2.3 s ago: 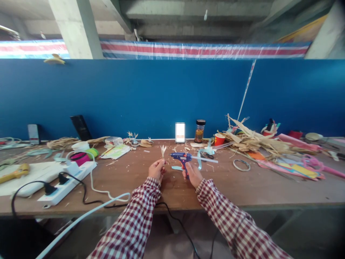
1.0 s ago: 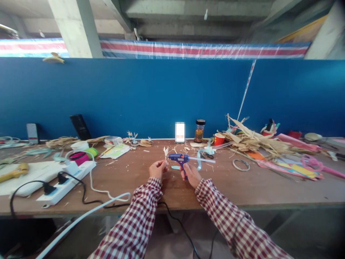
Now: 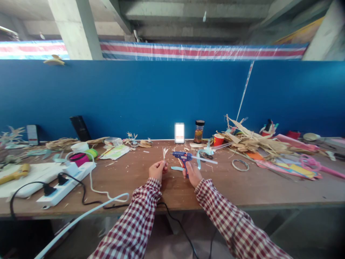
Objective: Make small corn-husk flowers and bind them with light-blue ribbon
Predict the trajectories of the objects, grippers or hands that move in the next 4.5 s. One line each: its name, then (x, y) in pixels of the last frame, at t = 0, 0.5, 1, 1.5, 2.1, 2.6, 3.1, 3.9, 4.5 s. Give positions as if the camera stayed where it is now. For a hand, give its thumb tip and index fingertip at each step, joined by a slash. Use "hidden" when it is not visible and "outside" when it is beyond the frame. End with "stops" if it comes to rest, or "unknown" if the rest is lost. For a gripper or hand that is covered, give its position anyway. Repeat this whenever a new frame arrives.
small corn-husk flower: (164, 154) (167, 154) (165, 154) (165, 153) (163, 153) (164, 153) (164, 153) (157, 153) (161, 153)
blue hot glue gun: (183, 157) (180, 159) (179, 160) (180, 160) (213, 153) (241, 164) hidden hidden (243, 165)
right hand: (187, 161)/(183, 168) (184, 163)/(181, 170) (183, 164)/(180, 170) (183, 163)/(181, 170) (213, 157)/(213, 155) (243, 167)/(244, 164) (237, 170)/(234, 169) (224, 145)/(222, 146) (175, 168)/(176, 167)

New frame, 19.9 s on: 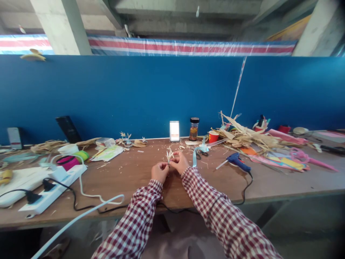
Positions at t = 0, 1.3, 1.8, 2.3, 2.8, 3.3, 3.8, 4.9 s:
light-blue ribbon strip: (195, 161) (188, 168) (189, 168) (189, 168) (190, 168) (199, 159) stops
right hand: (170, 162)/(173, 155) (200, 160)/(197, 159) (222, 160)/(214, 152) (283, 147)/(275, 148) (239, 158)/(233, 155) (171, 162)/(170, 163) (168, 163)/(170, 164) (170, 165)/(169, 167)

